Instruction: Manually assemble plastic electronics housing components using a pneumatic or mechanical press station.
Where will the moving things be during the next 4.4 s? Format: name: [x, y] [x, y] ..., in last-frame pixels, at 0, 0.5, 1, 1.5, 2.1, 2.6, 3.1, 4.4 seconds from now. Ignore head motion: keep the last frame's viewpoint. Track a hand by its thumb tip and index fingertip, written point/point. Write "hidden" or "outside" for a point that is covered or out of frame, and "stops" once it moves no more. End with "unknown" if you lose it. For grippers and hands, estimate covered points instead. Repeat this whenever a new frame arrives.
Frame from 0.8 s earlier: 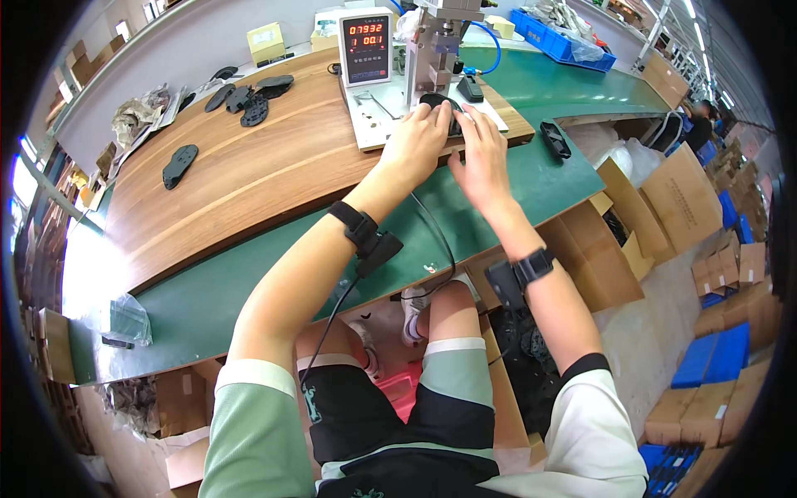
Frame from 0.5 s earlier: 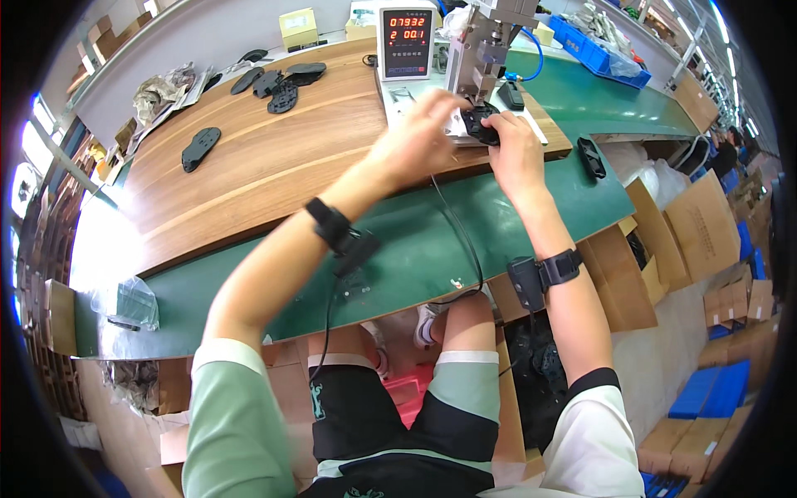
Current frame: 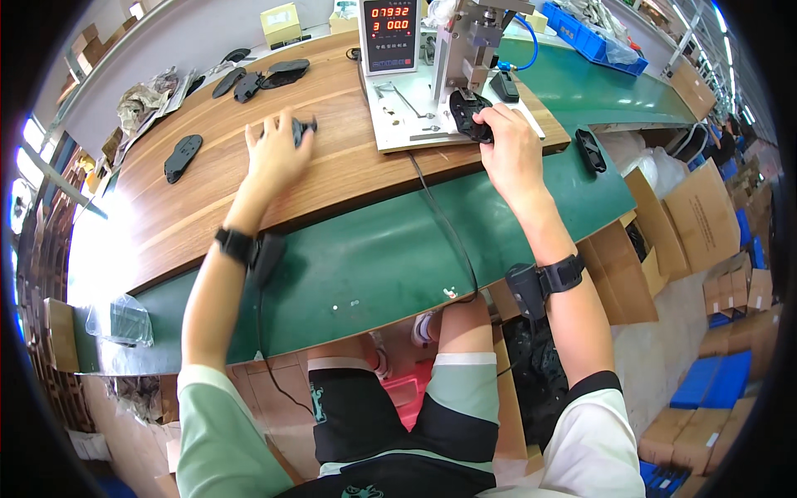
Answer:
black oval plastic housing: [477, 114] [476, 112] [471, 109] [567, 318] [564, 315] hidden hidden hidden
black oval plastic housing: [296, 131] [342, 166] [362, 150] [475, 113] [480, 113] [479, 115] [477, 119] [461, 117]
black oval plastic housing: [182, 157] [182, 157] [182, 157] [182, 157] [182, 157] [182, 157] [182, 157] [270, 120]
left hand: [315, 134]/[296, 113] [356, 201]/[362, 169] [367, 180]/[387, 148] [454, 139]/[482, 119] [463, 136]/[484, 115] [465, 135]/[484, 114] [474, 146]/[493, 94] [279, 122]/[240, 128]

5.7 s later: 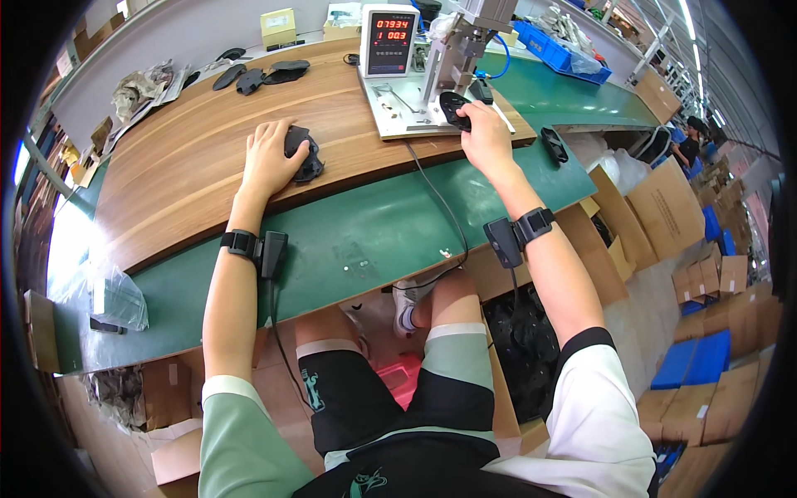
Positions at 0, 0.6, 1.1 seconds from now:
left hand: [299, 146]/[297, 120] [269, 131]/[262, 133] [308, 146]/[295, 136]

